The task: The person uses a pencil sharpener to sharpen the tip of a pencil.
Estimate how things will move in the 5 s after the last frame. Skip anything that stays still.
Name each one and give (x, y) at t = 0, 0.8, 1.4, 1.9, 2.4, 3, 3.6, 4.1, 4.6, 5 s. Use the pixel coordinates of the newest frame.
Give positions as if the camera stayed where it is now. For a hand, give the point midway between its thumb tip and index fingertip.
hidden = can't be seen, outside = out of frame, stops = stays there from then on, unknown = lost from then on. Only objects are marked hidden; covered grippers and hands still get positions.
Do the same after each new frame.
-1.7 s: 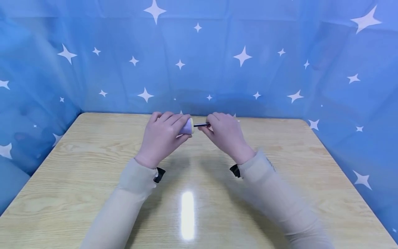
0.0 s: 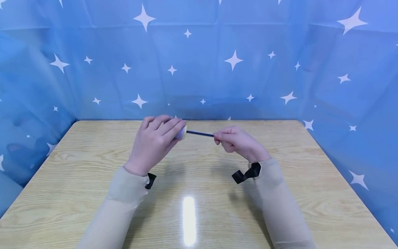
purple pencil sharpener with yellow lid: (178, 132) (164, 136) (175, 132) (160, 133) (160, 135) (163, 130) (172, 130) (164, 134) (170, 131) (177, 132)
dark blue pencil: (206, 135) (196, 134) (204, 133) (194, 128) (195, 132) (197, 128) (202, 129) (197, 131) (201, 130) (205, 132)
left hand: (186, 128) (179, 136) (184, 130) (175, 134) (175, 136) (177, 130) (181, 127) (179, 134) (180, 129) (184, 129)
right hand: (220, 140) (213, 135) (220, 135) (221, 125) (216, 132) (218, 130) (219, 132) (215, 134) (219, 135) (221, 136)

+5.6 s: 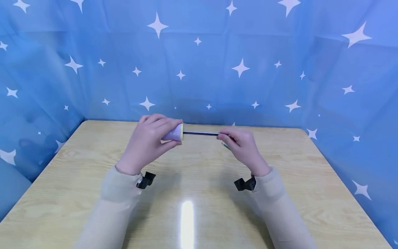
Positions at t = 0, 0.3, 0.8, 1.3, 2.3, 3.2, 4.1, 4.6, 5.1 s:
purple pencil sharpener with yellow lid: (173, 133) (177, 131) (165, 126) (169, 128) (180, 134) (170, 138) (178, 134) (171, 135) (180, 133)
dark blue pencil: (205, 134) (207, 134) (212, 129) (212, 131) (211, 134) (203, 136) (207, 135) (203, 136) (207, 134)
left hand: (186, 134) (186, 130) (175, 126) (180, 127) (191, 134) (185, 138) (187, 131) (185, 137) (187, 129)
right hand: (222, 137) (224, 139) (235, 136) (234, 135) (228, 138) (222, 137) (224, 139) stops

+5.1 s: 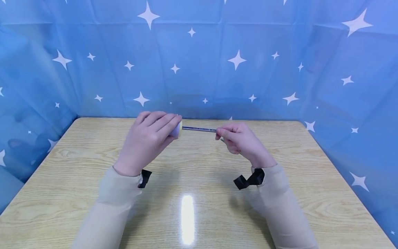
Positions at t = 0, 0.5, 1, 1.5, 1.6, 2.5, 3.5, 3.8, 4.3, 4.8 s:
purple pencil sharpener with yellow lid: (174, 129) (164, 138) (174, 131) (165, 137) (163, 136) (168, 136) (170, 132) (166, 137) (173, 129) (167, 133)
dark blue pencil: (203, 129) (199, 136) (203, 132) (199, 134) (198, 135) (202, 133) (202, 131) (199, 134) (202, 131) (200, 131)
left hand: (182, 125) (181, 140) (184, 128) (181, 138) (179, 137) (183, 137) (184, 132) (181, 138) (183, 128) (182, 133)

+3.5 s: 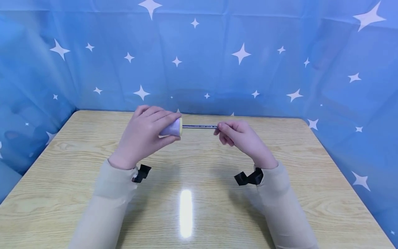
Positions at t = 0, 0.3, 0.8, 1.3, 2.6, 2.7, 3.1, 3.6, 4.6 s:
purple pencil sharpener with yellow lid: (171, 127) (166, 133) (174, 125) (167, 129) (160, 117) (157, 115) (161, 117) (162, 119) (167, 122)
left hand: (185, 127) (182, 134) (184, 124) (184, 129) (172, 114) (168, 113) (172, 117) (174, 118) (178, 121)
right hand: (222, 131) (220, 130) (222, 133) (220, 127) (231, 133) (233, 132) (231, 133) (228, 133) (226, 128)

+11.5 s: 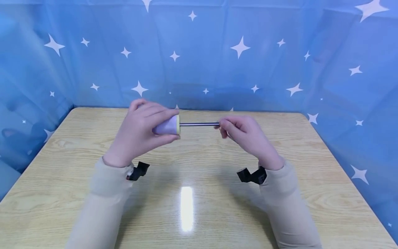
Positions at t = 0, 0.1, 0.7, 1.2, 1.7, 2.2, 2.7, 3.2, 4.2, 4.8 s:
purple pencil sharpener with yellow lid: (167, 125) (162, 127) (169, 124) (173, 118) (149, 106) (162, 113) (175, 122) (179, 124) (172, 121) (170, 126)
dark blue pencil: (203, 124) (198, 126) (202, 124) (203, 123) (211, 113) (207, 118) (207, 122) (209, 124) (205, 121) (204, 123)
left hand: (183, 124) (179, 128) (184, 125) (181, 110) (159, 103) (173, 111) (186, 119) (190, 121) (184, 116) (184, 127)
right hand: (223, 129) (220, 127) (226, 129) (227, 131) (242, 125) (234, 127) (226, 128) (228, 130) (230, 127) (219, 124)

